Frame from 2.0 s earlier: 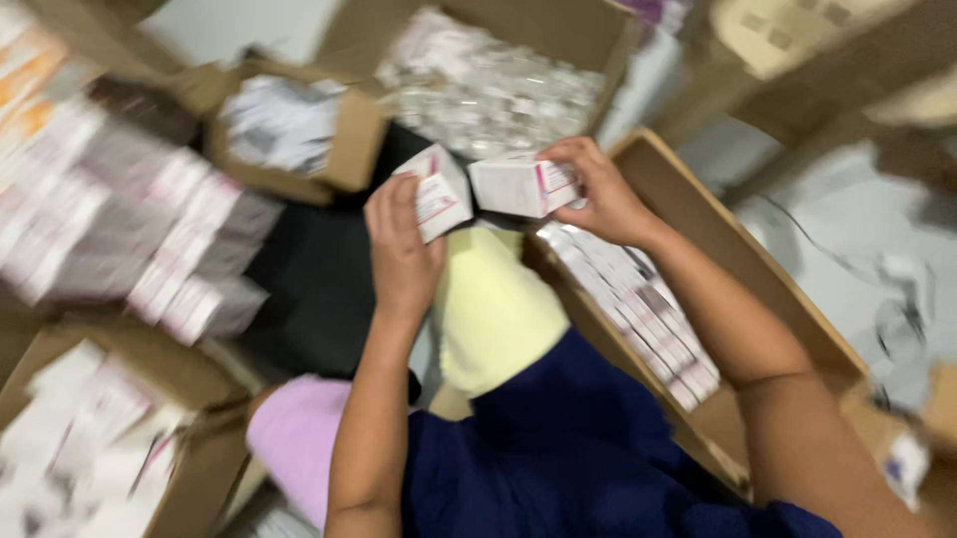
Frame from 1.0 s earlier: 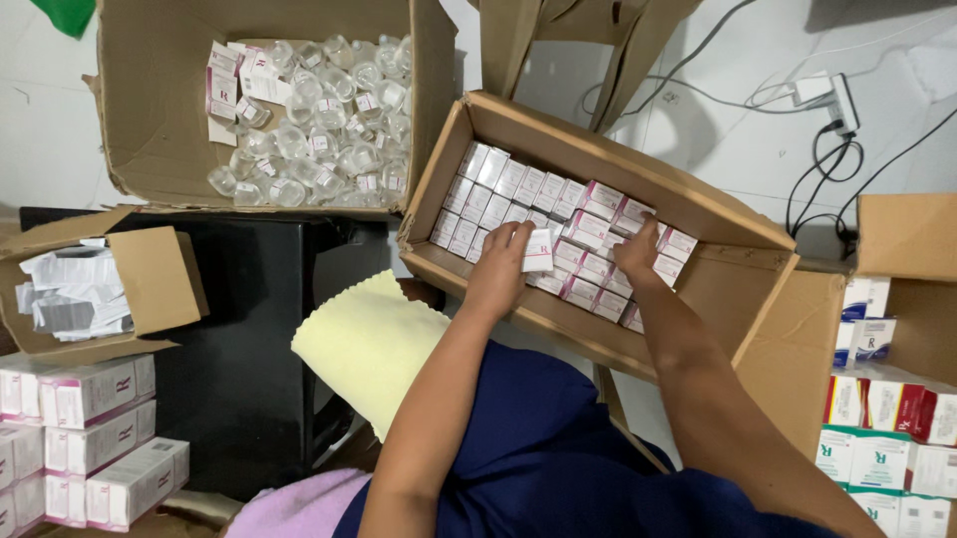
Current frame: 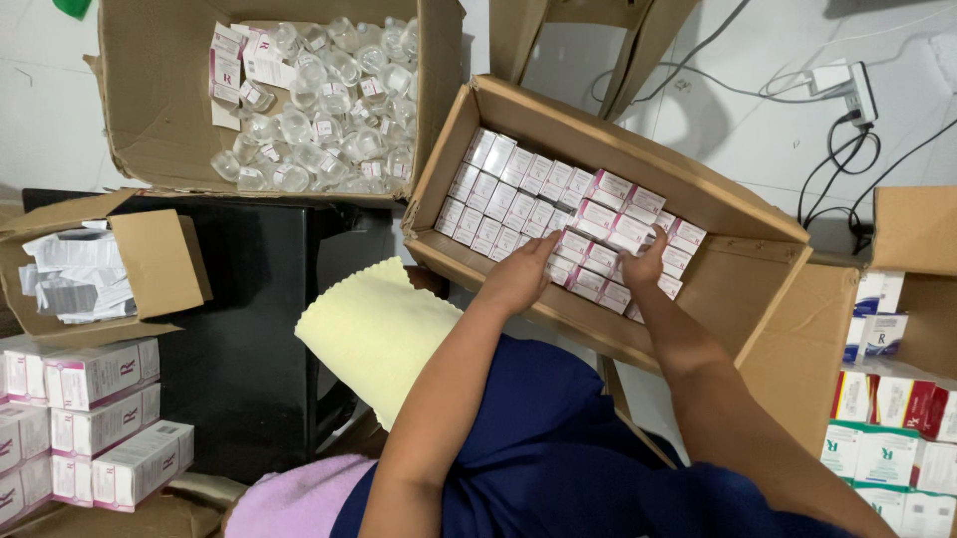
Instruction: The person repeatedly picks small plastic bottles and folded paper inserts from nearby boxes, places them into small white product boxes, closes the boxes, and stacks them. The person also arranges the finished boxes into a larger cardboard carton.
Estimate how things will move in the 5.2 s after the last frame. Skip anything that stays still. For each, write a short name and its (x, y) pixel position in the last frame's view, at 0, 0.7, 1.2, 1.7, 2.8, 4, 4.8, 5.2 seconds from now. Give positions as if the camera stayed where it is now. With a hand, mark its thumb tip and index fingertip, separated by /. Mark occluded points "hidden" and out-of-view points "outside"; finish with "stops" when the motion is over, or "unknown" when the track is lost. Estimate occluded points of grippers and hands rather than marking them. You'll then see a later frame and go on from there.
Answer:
white and pink product box: (144, 463) (144, 463) (144, 463) (170, 448) (566, 229) (623, 257) (669, 247) (668, 236)
white and pink product box: (103, 374) (103, 374) (103, 374) (116, 382) (686, 227) (682, 208) stops
left hand: (545, 275)/(558, 229) (280, 301)/(228, 268) (124, 470)/(19, 526) (144, 503)/(89, 510) (563, 249)/(563, 201) (579, 266)/(596, 204) (580, 267)/(589, 216) (580, 254)/(586, 212)
right hand: (619, 249)/(655, 220) (335, 254)/(318, 235) (102, 447)/(27, 452) (98, 400)/(50, 407) (682, 251)/(710, 210) (626, 273)/(659, 246) (675, 256)/(706, 232) (628, 241)/(639, 215)

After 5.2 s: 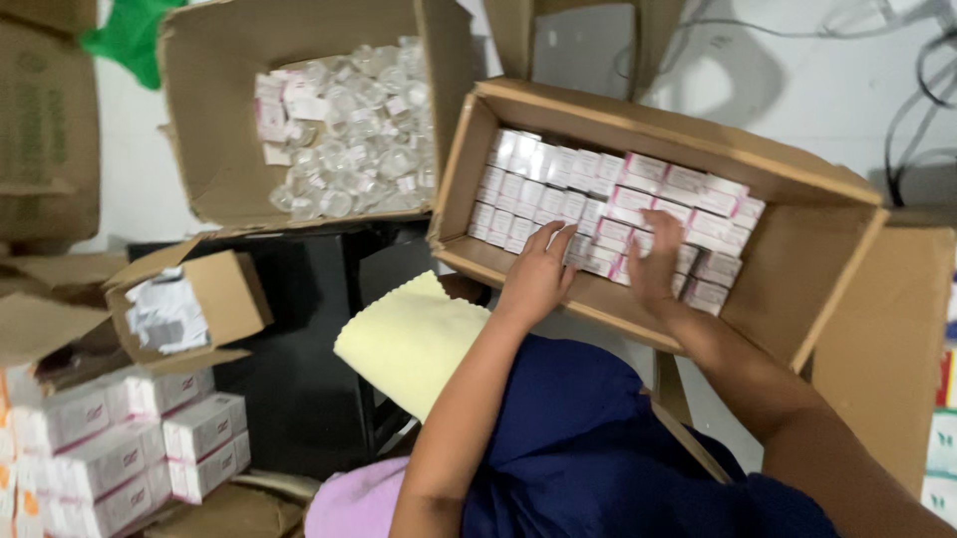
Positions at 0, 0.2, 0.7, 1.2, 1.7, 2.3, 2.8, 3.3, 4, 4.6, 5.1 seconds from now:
white and pink product box: (209, 468) (209, 468) (209, 468) (175, 484) (195, 457) (522, 227) (605, 244) (606, 244) (742, 241) (774, 258) (774, 258)
white and pink product box: (205, 426) (205, 426) (205, 426) (165, 437) (195, 407) (619, 206) (751, 198) (775, 195) stops
left hand: (572, 268)/(572, 225) (474, 257)/(457, 220) (179, 446)/(129, 450) (195, 481)/(110, 519) (182, 471)/(121, 489) (505, 257)/(475, 211) (599, 263)/(597, 213) (597, 266)/(603, 215) (593, 271)/(612, 226) (555, 257)/(561, 216) (131, 480)/(87, 486)
right hand: (639, 240)/(644, 213) (484, 235)/(480, 207) (189, 371)/(150, 363) (149, 468)/(110, 476) (174, 423)/(130, 416) (598, 259)/(590, 198) (767, 209)/(775, 180) (635, 262)/(649, 212) (724, 259)/(776, 239) (656, 224)/(682, 187) (200, 432)/(162, 426)

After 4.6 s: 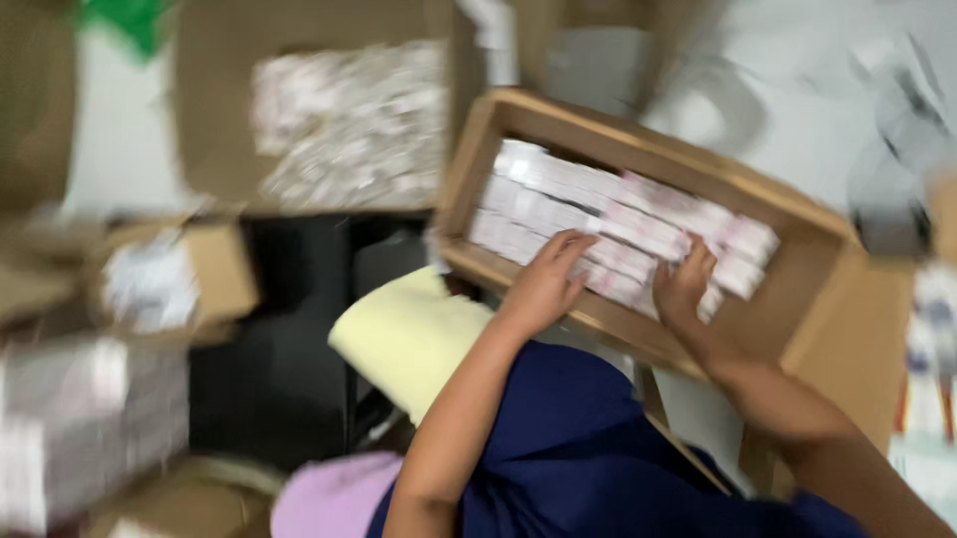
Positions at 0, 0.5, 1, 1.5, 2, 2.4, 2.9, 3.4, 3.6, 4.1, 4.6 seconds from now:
white and pink product box: (34, 496) (34, 496) (92, 480) (103, 462) (60, 482) (444, 249) (656, 286) (690, 309) (738, 326) (745, 330) hidden
white and pink product box: (28, 440) (28, 440) (65, 448) (63, 460) (543, 239) (725, 291) (764, 278) (833, 279) (833, 279) (833, 279) hidden
left hand: (584, 279)/(596, 240) (123, 465)/(75, 468) (82, 534)/outside (89, 518)/(21, 534) (81, 503)/(5, 530) (451, 269)/(412, 249) (645, 303)/(670, 252) (693, 331)/(719, 277) (727, 348)/(764, 287) (677, 301)/(683, 248) (658, 270)/(652, 226)
right hand: (665, 258)/(694, 227) (207, 419)/(170, 409) (56, 481)/(0, 503) (72, 470)/outside (556, 278)/(553, 225) (736, 322)/(746, 272) (747, 313)/(737, 282) (708, 343)/(736, 280) (753, 355)/(771, 304) (767, 343)/(742, 321) (695, 304)/(677, 281)

